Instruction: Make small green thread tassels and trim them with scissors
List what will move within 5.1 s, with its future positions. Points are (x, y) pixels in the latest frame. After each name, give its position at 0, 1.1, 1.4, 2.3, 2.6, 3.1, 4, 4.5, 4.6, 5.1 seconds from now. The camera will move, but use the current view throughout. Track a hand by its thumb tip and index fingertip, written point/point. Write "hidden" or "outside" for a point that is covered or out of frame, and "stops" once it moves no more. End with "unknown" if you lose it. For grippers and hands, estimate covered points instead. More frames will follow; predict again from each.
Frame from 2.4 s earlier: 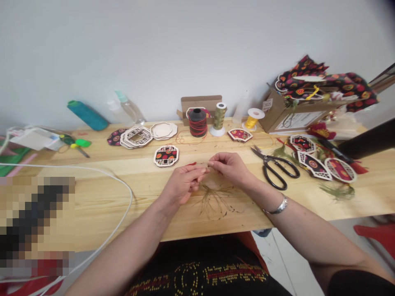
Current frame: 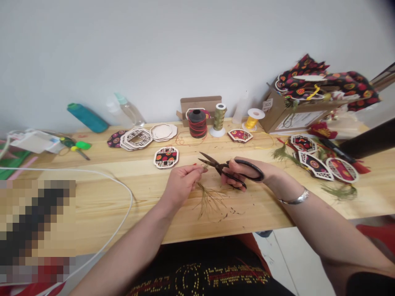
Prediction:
black scissors: (227, 169) (228, 171) (230, 171) (262, 173) (272, 165) stops
green thread tassel: (206, 192) (206, 194) (205, 193) (200, 185) (200, 185) (201, 186) (203, 188) (216, 164) (218, 163) (224, 159)
left hand: (205, 169)/(208, 170) (205, 168)/(207, 169) (203, 166)/(205, 167) (195, 160)/(197, 161) (199, 162)/(201, 163) (203, 165)/(202, 173) (208, 168)/(207, 179) (215, 177)/(218, 180) (214, 178)/(217, 181) (208, 171)/(213, 174)
right hand: (227, 165)/(229, 186) (225, 172)/(230, 184) (224, 178)/(242, 182) (262, 179)/(272, 184) (275, 170)/(282, 173) (202, 167)/(199, 161) (207, 161)/(210, 163) (228, 140)/(231, 146) (232, 137)/(234, 142) (240, 145)/(243, 151)

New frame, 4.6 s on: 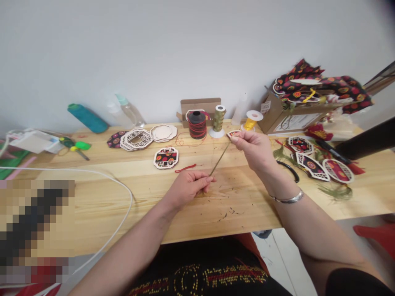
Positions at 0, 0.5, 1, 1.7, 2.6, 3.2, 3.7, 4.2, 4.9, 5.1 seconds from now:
green thread tassel: (217, 163) (223, 159) (212, 197) (206, 200) (200, 192) (198, 191) (199, 193) (199, 190) (205, 191) (206, 190)
left hand: (214, 178)/(217, 181) (208, 171)/(213, 174) (206, 167)/(215, 167) (212, 170)/(216, 173) (202, 163)/(204, 165) (200, 163)/(203, 166) (200, 163)/(203, 166) (198, 161)/(200, 164) (212, 160)/(212, 164) (213, 160)/(214, 165)
right hand: (231, 138)/(234, 143) (239, 146)/(242, 151) (211, 174)/(214, 177) (211, 164)/(213, 168) (218, 170)/(217, 171) (212, 125)/(216, 130) (244, 11)/(247, 19) unknown

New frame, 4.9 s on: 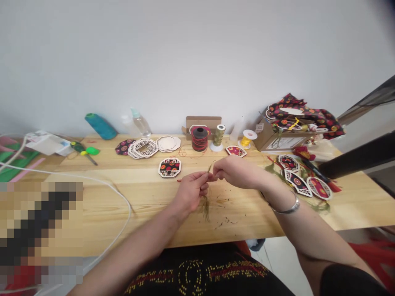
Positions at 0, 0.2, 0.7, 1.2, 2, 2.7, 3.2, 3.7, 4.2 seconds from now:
right hand: (221, 174)/(216, 179) (220, 172)/(215, 176) (220, 162)/(217, 167) (211, 174)/(211, 171) (215, 167)/(215, 173) (213, 171)/(213, 175) (214, 170)/(213, 173) (220, 158)/(215, 168) (212, 177)/(207, 172)

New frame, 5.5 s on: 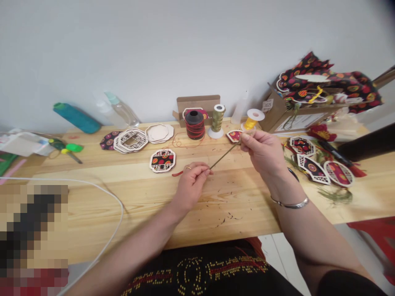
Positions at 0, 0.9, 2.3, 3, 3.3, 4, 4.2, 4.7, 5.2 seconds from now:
black scissors: (293, 173) (293, 173) (293, 173) (293, 173) (293, 173) (268, 168) (269, 167) (257, 181) (238, 189)
green thread tassel: (222, 157) (214, 170) (202, 165) (204, 189) (208, 196) stops
left hand: (209, 170)/(214, 173) (214, 171)/(223, 181) (207, 167)/(208, 169) (210, 169)/(210, 172) (211, 170)/(212, 175) (209, 169)/(211, 173) stops
right hand: (240, 136)/(242, 141) (221, 156)/(217, 162) (204, 211)/(205, 215) (210, 238)/(206, 233) (215, 170)/(215, 170) (273, 169)/(275, 171) (275, 174)/(277, 172) (253, 192)/(247, 179) (228, 194)/(241, 201)

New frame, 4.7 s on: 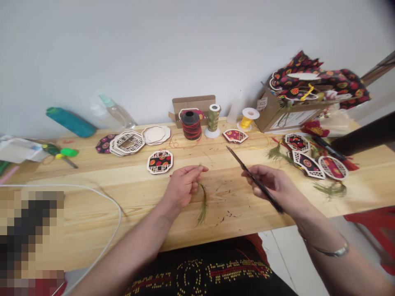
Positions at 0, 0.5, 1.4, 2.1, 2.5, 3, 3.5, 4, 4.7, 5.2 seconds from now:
black scissors: (253, 178) (234, 186) (227, 180) (246, 215) (264, 165) (266, 161) stops
green thread tassel: (204, 195) (204, 193) (205, 194) (200, 186) (201, 188) (203, 187) (203, 188) (205, 189) (209, 190) (211, 189)
left hand: (206, 166)/(207, 170) (206, 167)/(208, 171) (206, 168)/(208, 171) (193, 160)/(194, 161) (201, 163)/(203, 166) (193, 156)/(208, 163) (187, 155)/(208, 160) (194, 158)/(212, 162) (211, 175)/(210, 173) (212, 173)/(212, 176)
right hand: (250, 189)/(244, 177) (226, 192)/(239, 199) (219, 184)/(234, 192) (246, 233)/(260, 222) (265, 169)/(275, 174) (221, 166)/(222, 172) (203, 178)/(198, 172) (203, 174)/(205, 176) (208, 169)/(208, 172) (209, 168)/(210, 172)

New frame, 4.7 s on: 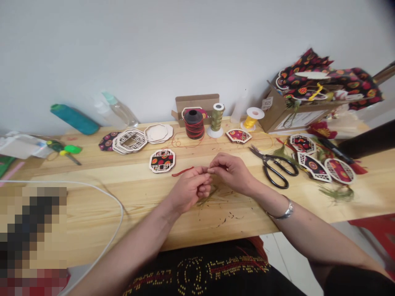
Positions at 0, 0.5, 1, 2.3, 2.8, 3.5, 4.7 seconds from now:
green thread tassel: (211, 191) (213, 190) (202, 183) (196, 190) (198, 193) stops
left hand: (213, 175)/(213, 173) (214, 173)/(214, 176) (201, 166)/(206, 169) (198, 162)/(199, 164) (203, 163)/(205, 165) stops
right hand: (210, 169)/(211, 173) (211, 168)/(212, 172) (221, 155)/(218, 157) (217, 160)/(218, 164) (213, 164)/(213, 168) (211, 168)/(209, 172) (212, 126)/(211, 123)

